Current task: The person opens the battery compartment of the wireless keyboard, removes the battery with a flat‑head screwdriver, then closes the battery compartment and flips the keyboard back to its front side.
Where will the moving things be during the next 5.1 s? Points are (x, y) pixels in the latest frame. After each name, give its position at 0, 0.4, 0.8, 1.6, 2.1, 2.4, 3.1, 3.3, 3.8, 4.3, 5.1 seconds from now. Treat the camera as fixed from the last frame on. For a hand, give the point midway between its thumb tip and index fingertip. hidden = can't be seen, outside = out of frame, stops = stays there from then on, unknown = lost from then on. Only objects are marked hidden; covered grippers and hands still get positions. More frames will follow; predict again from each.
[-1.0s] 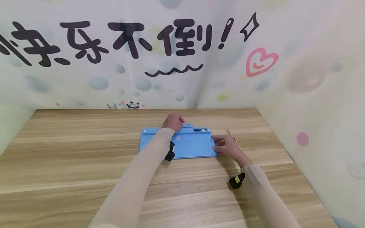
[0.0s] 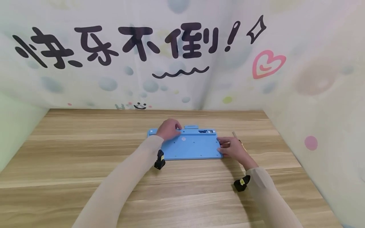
right hand: (217, 144) (217, 144) (217, 144) (226, 135) (234, 131) (238, 132) (242, 143) (242, 144) (241, 147) stops

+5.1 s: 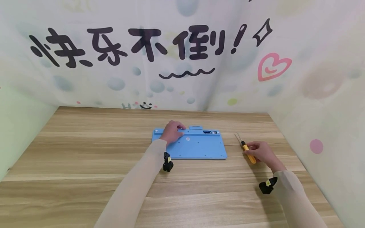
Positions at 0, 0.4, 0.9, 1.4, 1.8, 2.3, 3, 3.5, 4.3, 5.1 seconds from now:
yellow-handled flat-head screwdriver: (246, 148) (244, 146) (239, 142) (234, 139) (231, 137) (230, 135) (231, 131) (229, 129) (224, 123) (217, 121)
right hand: (244, 149) (243, 147) (238, 143) (233, 140) (231, 138) (229, 135) (231, 132) (229, 128) (223, 120) (216, 120)

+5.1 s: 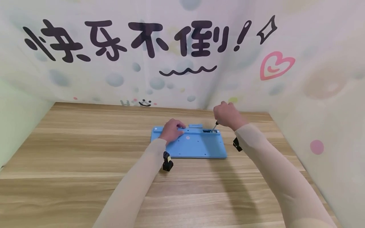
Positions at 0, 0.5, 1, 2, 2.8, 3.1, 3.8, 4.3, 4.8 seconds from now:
yellow-handled flat-head screwdriver: (218, 120) (218, 121) (225, 122) (224, 122) (229, 126) (231, 130) (229, 133) (231, 139) (237, 141)
left hand: (184, 129) (184, 130) (184, 129) (184, 130) (184, 129) (184, 130) (185, 130) (195, 131) (206, 130)
right hand: (217, 119) (219, 121) (225, 121) (224, 121) (228, 126) (229, 130) (227, 134) (230, 140) (236, 141)

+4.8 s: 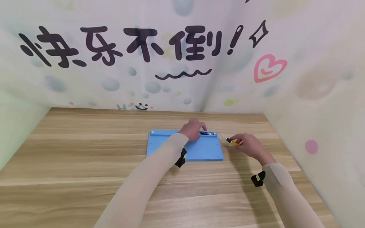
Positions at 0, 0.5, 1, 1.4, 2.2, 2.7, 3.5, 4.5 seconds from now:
yellow-handled flat-head screwdriver: (233, 142) (236, 145) (237, 148) (237, 149) (237, 150) (237, 150) (237, 150) hidden
right hand: (232, 143) (235, 146) (234, 149) (234, 150) (234, 151) (234, 151) (234, 145) (216, 145)

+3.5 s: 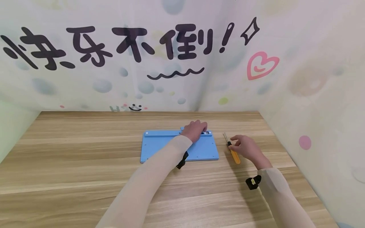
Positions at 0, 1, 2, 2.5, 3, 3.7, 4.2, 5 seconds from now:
small black battery: (203, 132) (203, 132) (201, 128) (194, 126) (183, 126) (173, 128) stops
left hand: (202, 131) (202, 132) (202, 128) (195, 126) (183, 126) (173, 128) stops
right hand: (229, 143) (211, 144) stops

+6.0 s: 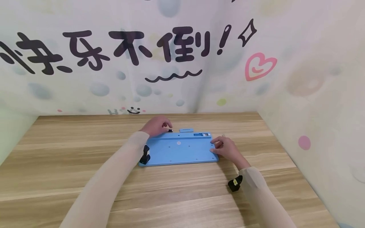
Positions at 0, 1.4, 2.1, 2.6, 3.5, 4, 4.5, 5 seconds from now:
left hand: (169, 129) (166, 136) stops
right hand: (210, 147) (209, 146) (203, 131) (196, 125) (185, 126) (183, 128) stops

